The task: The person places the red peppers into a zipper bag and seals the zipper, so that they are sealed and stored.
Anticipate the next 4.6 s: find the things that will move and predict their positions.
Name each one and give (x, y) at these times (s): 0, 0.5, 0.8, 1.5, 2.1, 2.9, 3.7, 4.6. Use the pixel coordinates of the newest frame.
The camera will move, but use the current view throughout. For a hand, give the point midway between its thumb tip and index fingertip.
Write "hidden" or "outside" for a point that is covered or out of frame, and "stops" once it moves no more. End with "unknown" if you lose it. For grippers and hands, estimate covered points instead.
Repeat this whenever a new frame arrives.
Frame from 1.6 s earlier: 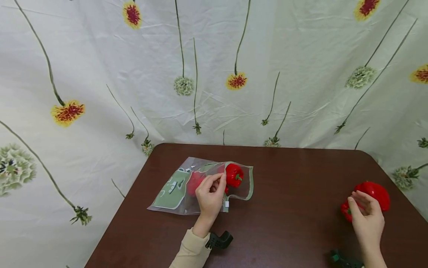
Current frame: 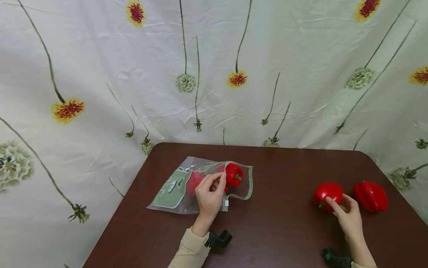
red bell pepper: (328, 197) (302, 183) (288, 179) (261, 180) (245, 181) (231, 181) hidden hidden
right hand: (329, 196) (302, 181) (287, 176) (260, 178) (244, 179) (232, 180) (224, 184) (252, 186)

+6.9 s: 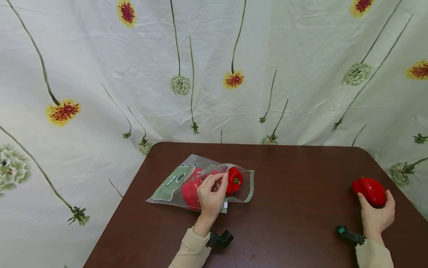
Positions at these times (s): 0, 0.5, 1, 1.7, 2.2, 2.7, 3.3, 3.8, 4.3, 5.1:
red bell pepper: (369, 191) (360, 191) (335, 187) (293, 192) (270, 189) (248, 186) (239, 180) (233, 179) (227, 175) (222, 175)
right hand: (367, 191) (357, 191) (330, 188) (289, 193) (266, 191) (245, 188) (238, 184) (232, 182) stops

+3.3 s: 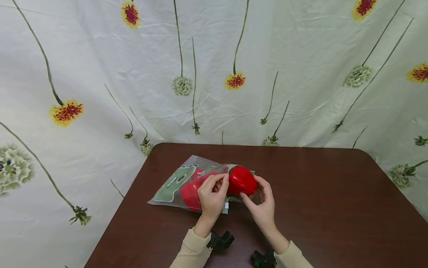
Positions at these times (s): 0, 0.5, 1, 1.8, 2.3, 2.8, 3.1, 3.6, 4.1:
red bell pepper: (241, 181) (235, 180) (229, 176) (224, 176) (222, 174) (220, 174) (220, 174) (224, 179) (224, 180)
right hand: (240, 184) (233, 183) (231, 183) (232, 183) (227, 183) (224, 184) (225, 184) (233, 181) (245, 171)

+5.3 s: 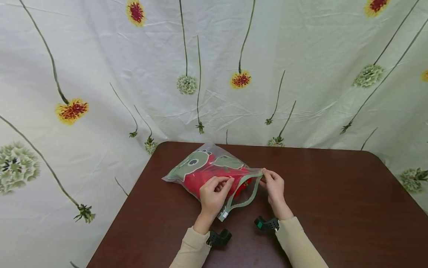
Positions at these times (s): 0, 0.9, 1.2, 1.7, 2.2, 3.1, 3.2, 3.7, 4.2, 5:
clear zipper bag with green print: (213, 176) (228, 170) (229, 171) (229, 172) (229, 172) (230, 172) (230, 172) (230, 171) stops
left hand: (223, 181) (213, 178) (201, 180) (199, 201) (200, 204) (206, 200) (206, 200) (205, 200) (199, 199) (191, 198)
right hand: (253, 170) (261, 183) (263, 185) (258, 191) (236, 200) (208, 203) (207, 203) (209, 202) (215, 198) (228, 193)

